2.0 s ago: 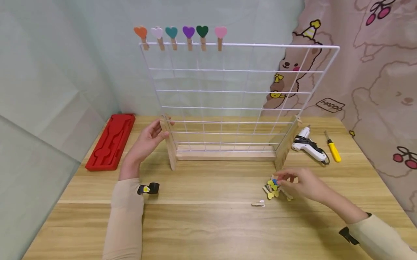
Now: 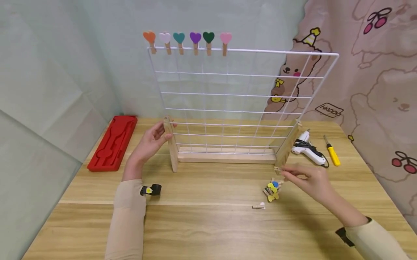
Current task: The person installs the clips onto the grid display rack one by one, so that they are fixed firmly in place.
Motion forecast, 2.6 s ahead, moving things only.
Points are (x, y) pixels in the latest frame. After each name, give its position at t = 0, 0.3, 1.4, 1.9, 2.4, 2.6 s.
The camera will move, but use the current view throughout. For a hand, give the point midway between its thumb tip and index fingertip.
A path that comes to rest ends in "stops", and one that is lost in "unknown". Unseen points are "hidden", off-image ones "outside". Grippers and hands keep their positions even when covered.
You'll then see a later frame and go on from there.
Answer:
pale yellow heart clip: (280, 170) (274, 139) (246, 33) (240, 40) (238, 44) (238, 44)
right hand: (276, 172) (270, 138) (241, 25) (235, 34) (231, 39) (229, 39)

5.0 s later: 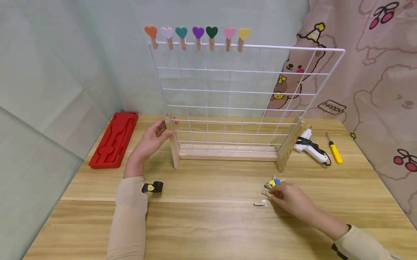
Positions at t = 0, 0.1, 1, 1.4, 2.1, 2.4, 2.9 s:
pale yellow heart clip: (268, 194) (268, 195) (258, 142) (277, 65) (262, 32) (259, 41) (258, 39)
right hand: (262, 197) (263, 198) (256, 144) (276, 64) (260, 25) (255, 33) (252, 32)

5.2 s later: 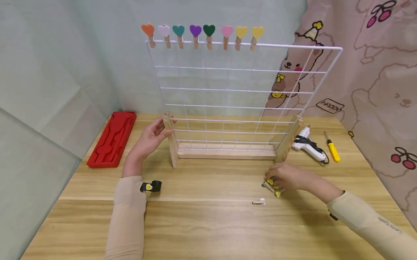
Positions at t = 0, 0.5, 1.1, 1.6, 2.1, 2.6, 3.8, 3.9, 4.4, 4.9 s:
bright yellow heart clip: (270, 182) (270, 179) (271, 149) (287, 73) (281, 23) (274, 34) (269, 39) stops
right hand: (263, 182) (263, 181) (262, 151) (282, 73) (282, 22) (274, 26) (264, 32) (265, 32) (267, 27) (278, 95)

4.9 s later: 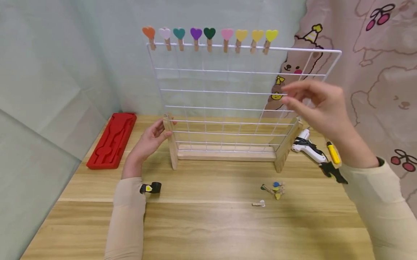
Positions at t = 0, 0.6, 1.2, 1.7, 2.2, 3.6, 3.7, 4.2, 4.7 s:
blue heart clip: (276, 185) (276, 185) (278, 185) (274, 154) (295, 51) (286, 41) stops
right hand: (278, 97) (268, 180) (269, 186) (266, 156) (287, 51) (291, 28) (296, 38) (264, 158) (270, 191)

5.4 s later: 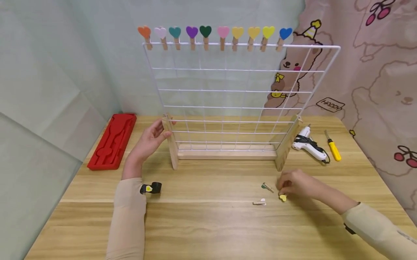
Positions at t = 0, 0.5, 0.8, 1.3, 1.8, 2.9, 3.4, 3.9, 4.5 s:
bright yellow heart clip: (281, 190) (284, 174) (290, 144) (319, 54) (303, 33) (295, 37) stops
right hand: (272, 192) (274, 175) (285, 144) (314, 49) (304, 27) (292, 35) (302, 31) (276, 135) (274, 199)

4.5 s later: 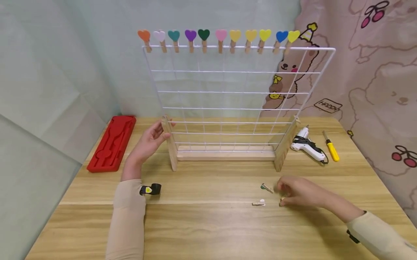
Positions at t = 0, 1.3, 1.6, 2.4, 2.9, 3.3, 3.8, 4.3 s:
pale yellow heart clip: (283, 199) (299, 154) (323, 102) (316, 40) (305, 43) (304, 41) stops
right hand: (273, 198) (291, 157) (318, 102) (314, 33) (303, 36) (302, 35) (301, 34) (320, 60)

